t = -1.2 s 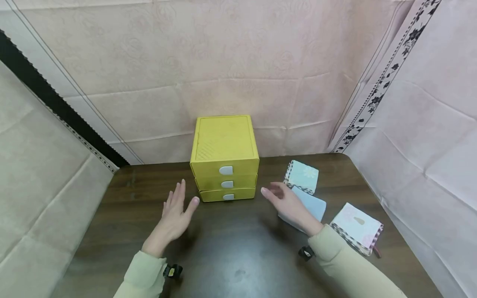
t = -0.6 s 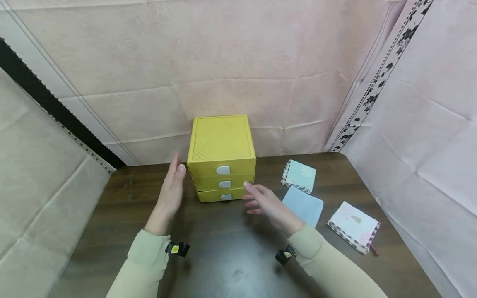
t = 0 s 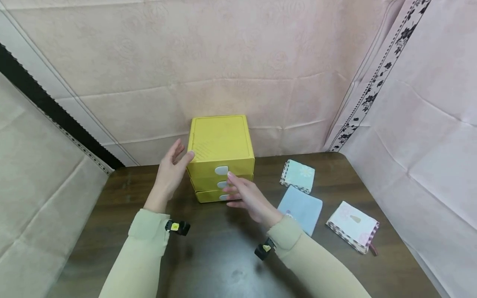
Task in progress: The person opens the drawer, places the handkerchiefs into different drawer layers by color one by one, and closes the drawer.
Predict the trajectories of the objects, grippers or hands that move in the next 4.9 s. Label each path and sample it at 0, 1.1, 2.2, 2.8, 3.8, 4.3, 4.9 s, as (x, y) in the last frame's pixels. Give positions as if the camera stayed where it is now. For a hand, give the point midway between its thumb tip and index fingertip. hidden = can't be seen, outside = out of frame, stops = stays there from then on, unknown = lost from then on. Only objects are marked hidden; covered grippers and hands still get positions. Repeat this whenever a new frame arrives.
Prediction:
yellow drawer with white handle: (221, 168) (221, 169) (221, 169) (223, 176) (225, 198) stops
right hand: (226, 179) (219, 172) (219, 172) (220, 182) (222, 210) (220, 217) (232, 220)

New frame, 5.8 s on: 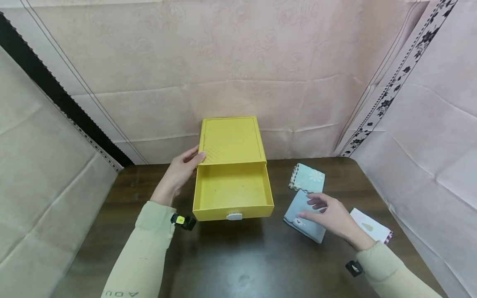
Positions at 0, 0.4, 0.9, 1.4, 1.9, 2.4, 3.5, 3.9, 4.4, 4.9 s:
folded blue handkerchief: (306, 216) (306, 216) (307, 216) (306, 217) (306, 217) (305, 217) (306, 225) (310, 219) (318, 183) (300, 163)
right hand: (302, 205) (311, 201) (309, 201) (309, 203) (308, 205) (307, 204) (307, 215) (310, 207) (324, 177) (309, 156)

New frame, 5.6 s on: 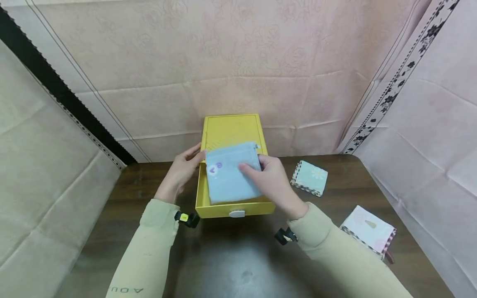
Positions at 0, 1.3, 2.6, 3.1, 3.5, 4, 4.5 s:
folded blue handkerchief: (233, 173) (236, 181) (233, 186) stops
right hand: (240, 165) (247, 167) (251, 168) (251, 183) (249, 199) (240, 224) (236, 226)

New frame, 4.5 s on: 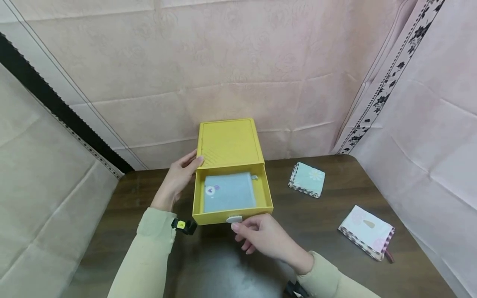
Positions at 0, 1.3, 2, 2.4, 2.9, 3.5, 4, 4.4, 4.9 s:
yellow drawer with white handle: (233, 212) (232, 208) (231, 177) stops
right hand: (233, 232) (232, 218) (230, 183) (230, 177) (230, 179) (234, 193) stops

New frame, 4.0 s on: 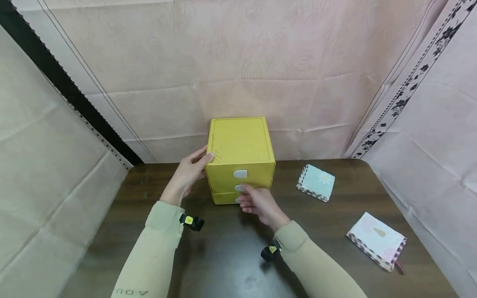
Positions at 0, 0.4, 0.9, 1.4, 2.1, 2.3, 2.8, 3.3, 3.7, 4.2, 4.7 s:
yellow drawer with white handle: (241, 187) (240, 187) (240, 187) (240, 188) (240, 193) (241, 194) (241, 199) (241, 206) (241, 210) (240, 214) (240, 214)
right hand: (238, 190) (238, 188) (238, 190) (238, 191) (239, 199) (239, 201) (239, 210) (239, 219) (239, 226) (238, 230) (237, 232)

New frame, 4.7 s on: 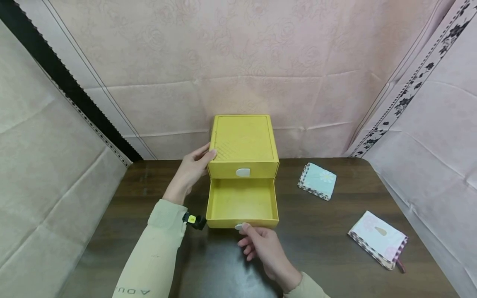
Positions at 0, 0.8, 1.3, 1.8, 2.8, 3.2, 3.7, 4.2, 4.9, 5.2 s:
right hand: (239, 230) (239, 234) (262, 235) (296, 215) (329, 177) (331, 180) (328, 185) (326, 186) (325, 180) (327, 176)

